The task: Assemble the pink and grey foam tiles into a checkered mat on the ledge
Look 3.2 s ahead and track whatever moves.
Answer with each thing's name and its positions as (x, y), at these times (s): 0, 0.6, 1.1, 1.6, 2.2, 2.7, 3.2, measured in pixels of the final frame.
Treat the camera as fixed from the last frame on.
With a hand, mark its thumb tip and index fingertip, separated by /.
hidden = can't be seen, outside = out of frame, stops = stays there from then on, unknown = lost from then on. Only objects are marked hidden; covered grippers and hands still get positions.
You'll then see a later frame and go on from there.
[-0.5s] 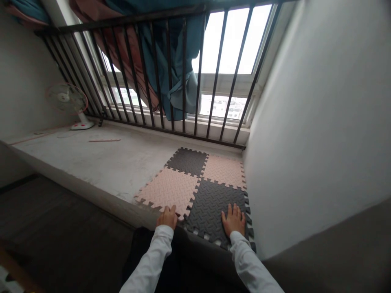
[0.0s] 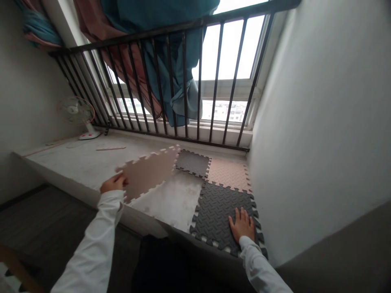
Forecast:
pink foam tile: (148, 173) (156, 136) (189, 165) (190, 165) (191, 162) (169, 140) (138, 177)
grey foam tile: (193, 163) (193, 163) (193, 163) (193, 163) (193, 163) (172, 146) (142, 178)
left hand: (123, 173)/(125, 175) (163, 159)/(161, 155) (195, 180)/(195, 176) (197, 181)/(197, 178) (198, 174)/(198, 172) (159, 143)/(155, 142) (149, 190)/(151, 187)

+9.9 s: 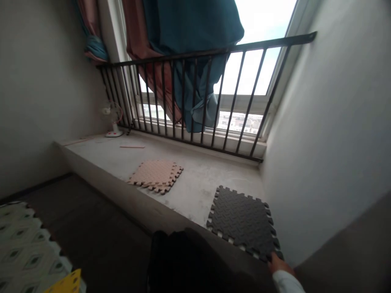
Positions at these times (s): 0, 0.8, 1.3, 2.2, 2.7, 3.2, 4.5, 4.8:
pink foam tile: (155, 173) (156, 172) (156, 176) (193, 194) stops
right hand: (270, 258)/(266, 253) (245, 219)/(247, 213) stops

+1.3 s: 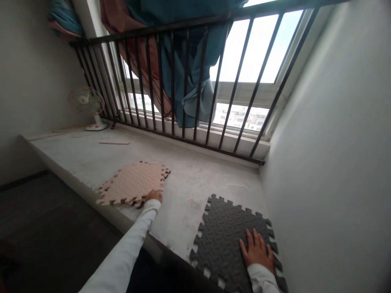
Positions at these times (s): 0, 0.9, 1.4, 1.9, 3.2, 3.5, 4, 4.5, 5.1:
pink foam tile: (162, 174) (162, 174) (162, 174) (162, 174) (162, 174) (162, 174) (162, 174) (140, 180) (240, 208)
pink foam tile: (133, 183) (176, 211) (175, 213) (174, 213) (176, 212) stops
left hand: (160, 196)/(160, 194) (196, 245)/(196, 246) (193, 252)/(195, 236) (192, 253)/(195, 238) (212, 222)/(209, 212) (214, 212)/(212, 203) (192, 198)/(192, 191) (148, 198)/(145, 197) (226, 238)/(223, 217)

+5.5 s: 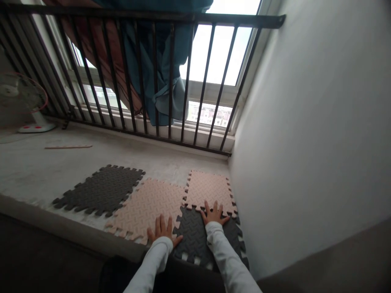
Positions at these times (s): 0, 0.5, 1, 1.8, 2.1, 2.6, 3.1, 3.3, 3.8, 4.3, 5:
pink foam tile: (209, 191) (211, 179) stops
grey foam tile: (101, 190) (101, 190) (101, 190) (101, 190) (101, 190) (101, 190) (101, 190) (106, 187) (142, 167) (173, 169) (173, 170)
right hand: (201, 210)/(205, 201) (203, 191)/(208, 185) (205, 193)/(209, 187) (187, 192)/(193, 185) (188, 193)/(193, 185) (215, 197)/(226, 193) (212, 197)/(220, 191) stops

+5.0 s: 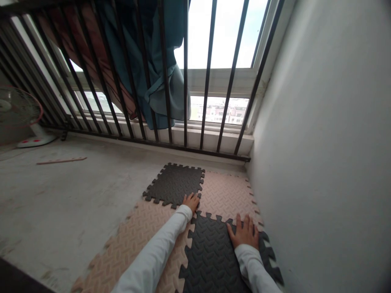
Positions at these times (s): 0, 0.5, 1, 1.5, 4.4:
left hand: (194, 204)/(200, 200) (201, 207)/(202, 197) (177, 203)/(166, 197) (162, 212)/(151, 199) outside

